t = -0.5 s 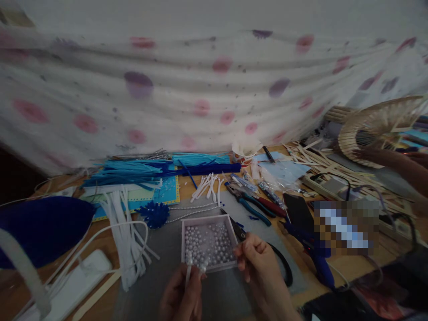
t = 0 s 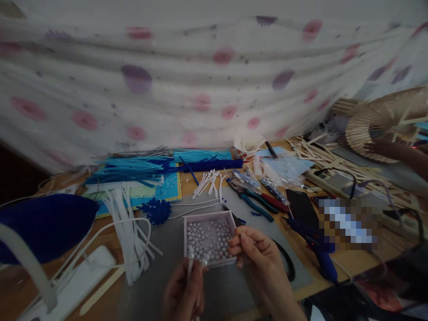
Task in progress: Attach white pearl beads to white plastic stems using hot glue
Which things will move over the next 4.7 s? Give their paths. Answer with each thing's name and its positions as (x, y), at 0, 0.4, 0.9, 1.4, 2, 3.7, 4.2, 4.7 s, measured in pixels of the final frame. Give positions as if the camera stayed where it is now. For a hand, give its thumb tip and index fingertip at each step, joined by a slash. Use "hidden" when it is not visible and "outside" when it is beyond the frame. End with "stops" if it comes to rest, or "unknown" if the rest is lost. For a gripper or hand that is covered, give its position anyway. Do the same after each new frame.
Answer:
white stem with pearl tips: (191, 270) (190, 273) (193, 272) (194, 269) (195, 268) (174, 300) (189, 296) (211, 312)
left hand: (194, 265)/(206, 275) (195, 261)/(202, 274) (198, 262)/(203, 273) (200, 261)/(207, 274) (204, 258)/(206, 273) (182, 280)/(190, 283) (199, 277)/(202, 284) (219, 290)/(229, 300)
right hand: (239, 235)/(234, 232) (242, 232)/(244, 236) (259, 221)/(255, 242) (260, 222)/(256, 237) (246, 229)/(245, 226) (364, 252)/(364, 262) unknown

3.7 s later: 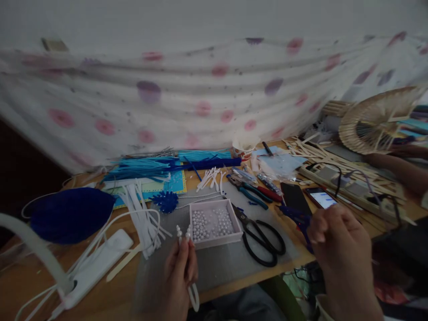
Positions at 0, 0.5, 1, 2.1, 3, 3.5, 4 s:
white stem with pearl tips: (185, 254) (195, 252) (212, 257) (216, 249) (210, 256) (211, 254) (207, 251)
left hand: (190, 237)/(196, 247) (202, 236)/(206, 248) (217, 239)/(226, 255) (220, 236)/(233, 256) (219, 237)/(229, 252) (220, 235)/(228, 250) (216, 235)/(223, 247)

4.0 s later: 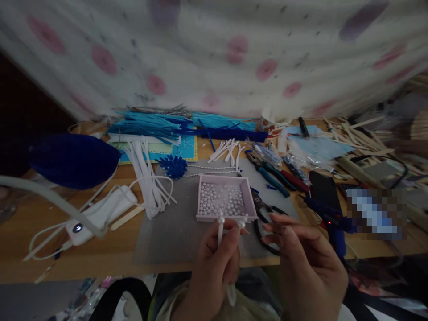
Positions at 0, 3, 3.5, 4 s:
white stem with pearl tips: (221, 238) (221, 139) hidden hidden
left hand: (238, 225)/(241, 236) (231, 138)/(226, 136) (198, 129)/(193, 124) (154, 163)/(149, 159)

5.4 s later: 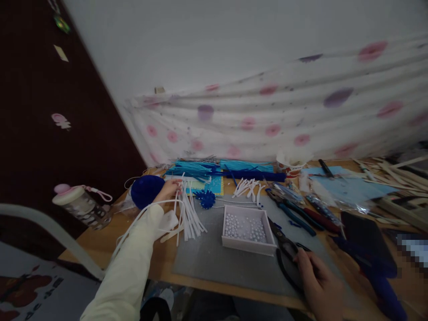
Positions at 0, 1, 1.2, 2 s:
plain white bendable stem: hidden (252, 277) (253, 279) (254, 262)
right hand: (296, 250)/(295, 265) (268, 263)/(256, 274) (258, 259)/(251, 282) (253, 267)/(258, 302)

